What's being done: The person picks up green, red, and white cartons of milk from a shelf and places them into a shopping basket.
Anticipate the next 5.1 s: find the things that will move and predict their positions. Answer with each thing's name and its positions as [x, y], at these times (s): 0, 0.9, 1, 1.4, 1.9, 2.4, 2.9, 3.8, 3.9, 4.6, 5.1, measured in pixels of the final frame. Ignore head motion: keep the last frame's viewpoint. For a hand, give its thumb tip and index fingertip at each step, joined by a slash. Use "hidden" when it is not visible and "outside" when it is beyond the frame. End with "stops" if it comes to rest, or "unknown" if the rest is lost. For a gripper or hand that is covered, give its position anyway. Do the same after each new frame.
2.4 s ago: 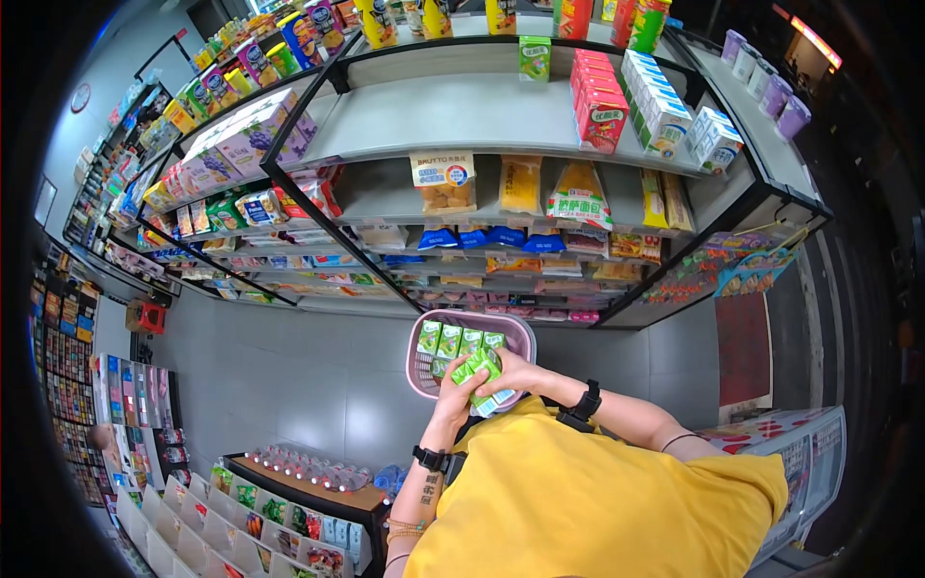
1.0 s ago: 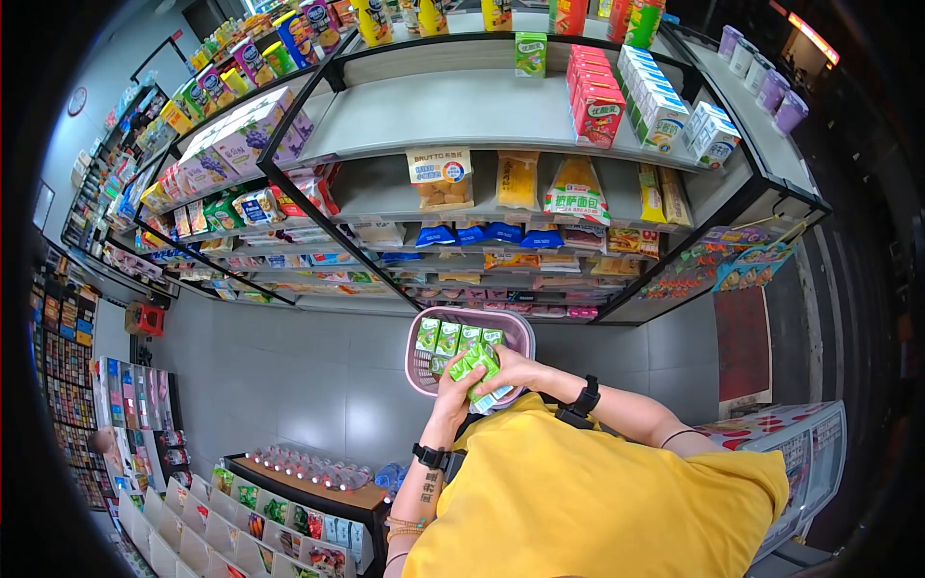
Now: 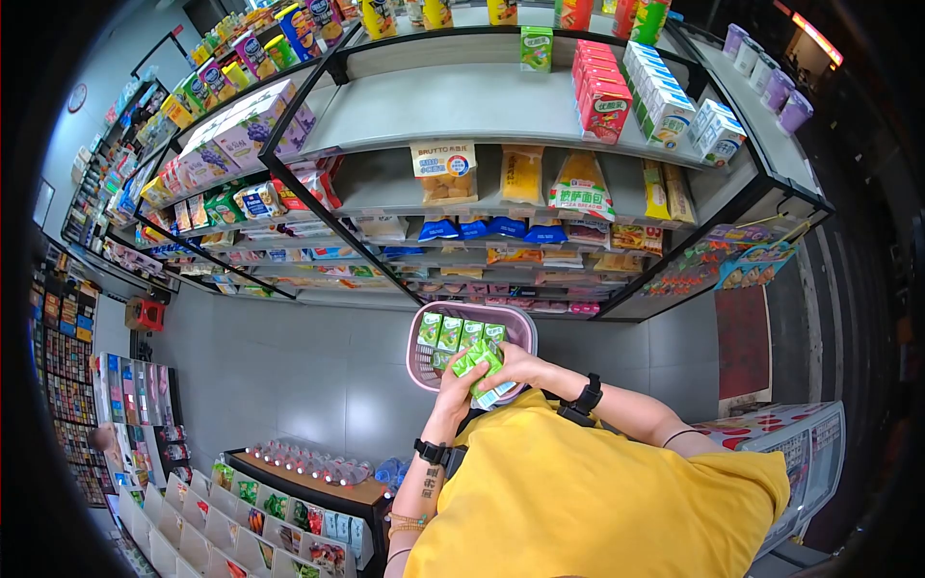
green milk carton pair: [488, 358] [489, 360] [488, 360] [484, 359] [486, 396] [491, 380] [495, 372] [442, 361] stops
green milk carton pair: [470, 366] [469, 365] [469, 365] [463, 366] [445, 421] [454, 465] [485, 469] [483, 475] [484, 476] [476, 475] [472, 474]
left hand: [483, 365]/[474, 348] [485, 366]/[474, 350] [484, 366]/[474, 349] [480, 368]/[471, 354] [466, 409]/[460, 402] [461, 459]/[459, 458] [494, 463]/[489, 463] [493, 468]/[487, 469] [494, 469]/[489, 469] [487, 469]/[481, 469] [483, 467]/[478, 466]
right hand: [480, 389]/[477, 357] [482, 387]/[480, 356] [480, 387]/[479, 356] [471, 388]/[475, 362] [476, 412]/[485, 394] [489, 392]/[494, 385] [498, 389]/[504, 375] [445, 379]/[445, 355] [447, 380]/[445, 356] [452, 375]/[451, 362] [450, 377]/[441, 374]

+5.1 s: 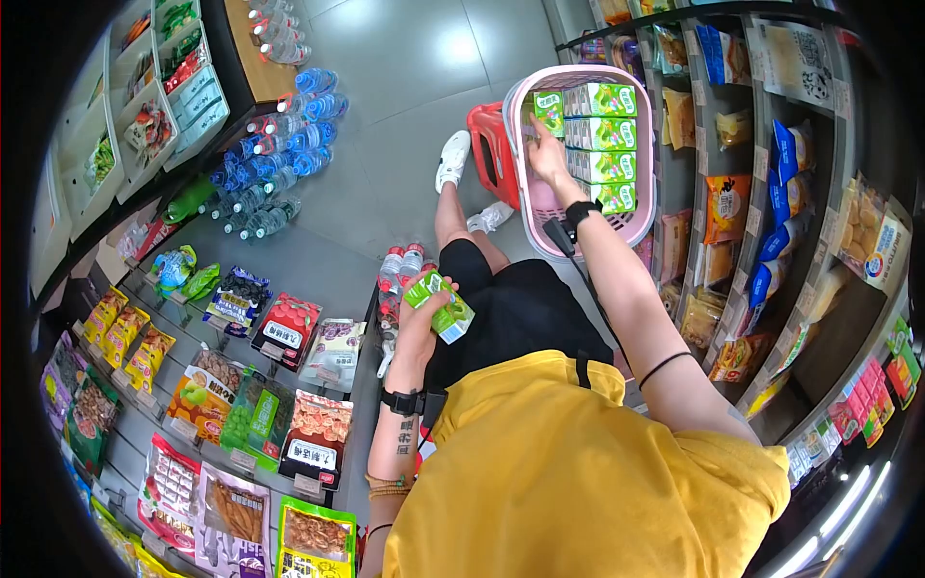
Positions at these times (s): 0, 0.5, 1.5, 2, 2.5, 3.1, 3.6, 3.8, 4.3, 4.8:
green milk carton pair: [438, 305] [491, 291] [548, 164] [548, 156] [551, 163] stops
green milk carton pair: [894, 330] [894, 330] [894, 330] [894, 330] [894, 330] [894, 330] [894, 330] [894, 330] [895, 330] [888, 308]
left hand: [445, 293]/[434, 271] [509, 289]/[488, 257] [398, 306]/[399, 303] [395, 313]/[398, 310] [387, 314]/[386, 312] [408, 202]/[401, 208] [491, 149]/[480, 139] [461, 131]/[452, 124] [432, 181]/[425, 184] [421, 235]/[420, 242]
right hand: [534, 140]/[531, 122] [505, 332]/[508, 288] [530, 182]/[556, 172] [546, 170]/[542, 170] [542, 177]/[532, 177] unknown

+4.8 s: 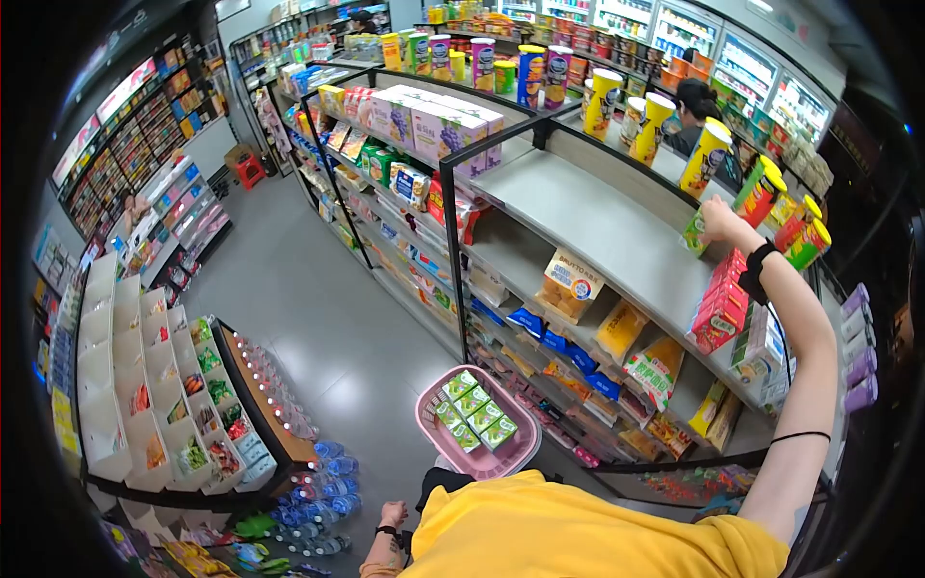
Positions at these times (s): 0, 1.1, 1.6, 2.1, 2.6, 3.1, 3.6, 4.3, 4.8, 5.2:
green milk carton pair: [698, 231] [491, 466] [469, 454] [470, 425] [503, 422] [502, 441] [502, 456] [483, 461] [497, 459] [501, 469]
left hand: [403, 501]/[405, 506] [439, 458]/[446, 446] [475, 453]/[484, 435] [469, 424]/[464, 412] [501, 428]/[506, 402] [253, 487]/[321, 573] [237, 514]/outside [465, 467]/[491, 446] [404, 423]/[392, 407] [364, 459]/[350, 452]
right hand: [704, 243]/[710, 222] [504, 469]/[511, 449] [483, 451]/[500, 433] [473, 444]/[486, 408] [502, 445]/[509, 418] [500, 457]/[510, 454] [497, 467]/[504, 462] [480, 469]/[487, 461] [497, 463]/[503, 468] [502, 475]/[508, 480]

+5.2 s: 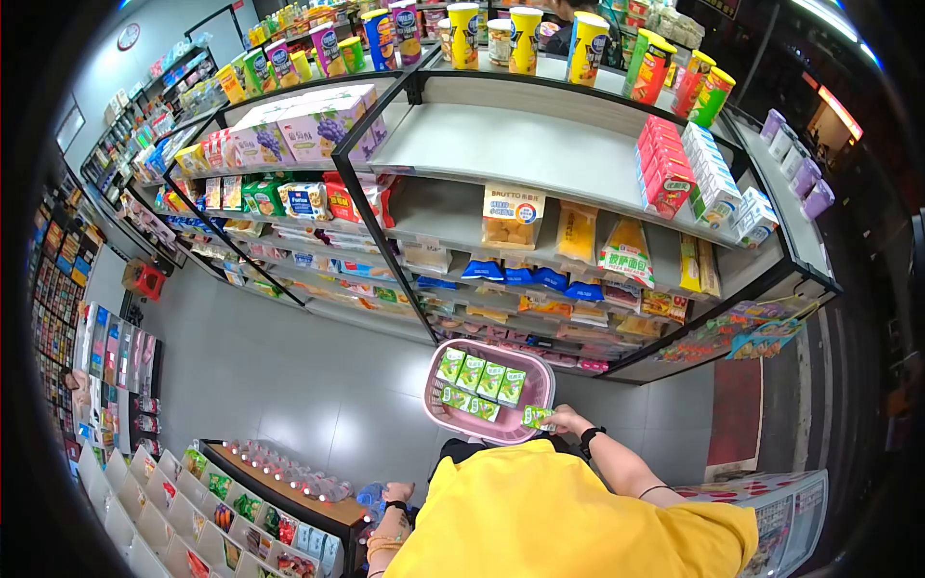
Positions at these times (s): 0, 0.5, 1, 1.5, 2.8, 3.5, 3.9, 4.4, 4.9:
green milk carton pair: [538, 418] [537, 418] [526, 418] [464, 410] [452, 396] stops
left hand: [411, 484]/[394, 486] [412, 455]/[415, 464] [415, 489]/[412, 496] [428, 535]/[427, 540] [452, 555]/[449, 562] [417, 499]/[418, 497] [422, 466]/[425, 460] [420, 488]/[416, 488] [426, 466]/[420, 467]
right hand: [541, 422]/[548, 424] [540, 423]/[547, 422] [530, 419]/[538, 422] [466, 412]/[479, 406] [465, 405]/[467, 405] [541, 434]/[542, 431] [590, 472]/[589, 474] [575, 441]/[573, 439] [739, 538]/[681, 523]

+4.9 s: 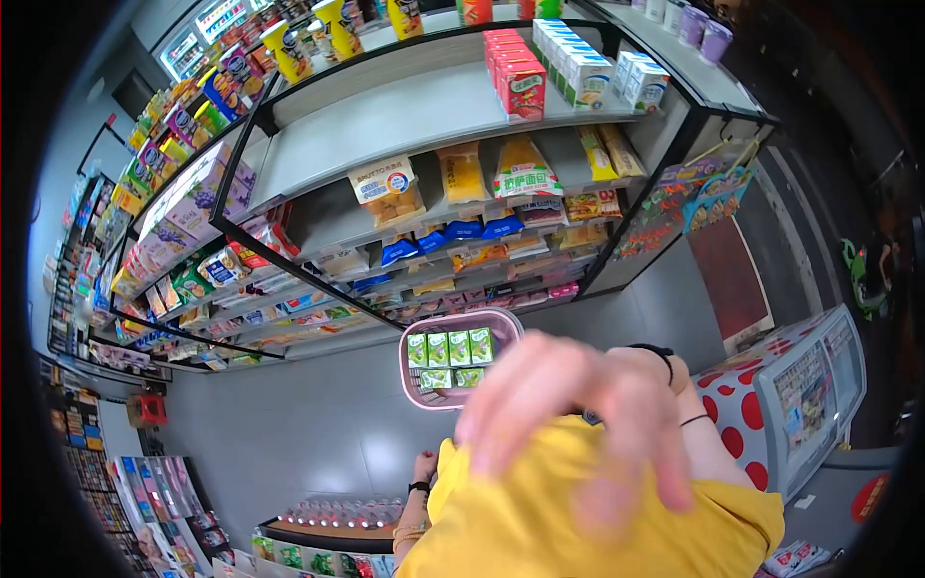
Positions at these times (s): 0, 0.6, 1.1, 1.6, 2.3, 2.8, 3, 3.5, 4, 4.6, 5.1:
red milk carton pair: [525, 92] [525, 92] [521, 90] [523, 92] [478, 245] [450, 408] [441, 410] [481, 387] [468, 382] [465, 378] [451, 381]
red milk carton pair: [515, 69] [515, 69] [510, 68] [511, 70] [471, 232] [443, 413] [437, 423] [437, 473] [449, 507] [451, 498] [446, 475]
left hand: [440, 454]/[437, 457] [442, 457]/[439, 459] [448, 467]/[448, 468] [448, 466]/[451, 468] [420, 426]/[414, 420] [444, 430]/[449, 401] [430, 423]/[432, 403] [438, 467]/[428, 461] [449, 502]/[447, 499] [451, 494]/[447, 489] [443, 472]/[435, 466]
right hand: [672, 504]/[525, 505] [479, 264]/[426, 147] [528, 119]/[506, 59] [532, 100]/[512, 56] [475, 270]/[449, 217] [460, 431]/[420, 389] [454, 422]/[435, 382] [489, 404]/[488, 389] [481, 395]/[471, 369] [474, 387]/[473, 365] [463, 399]/[463, 392]

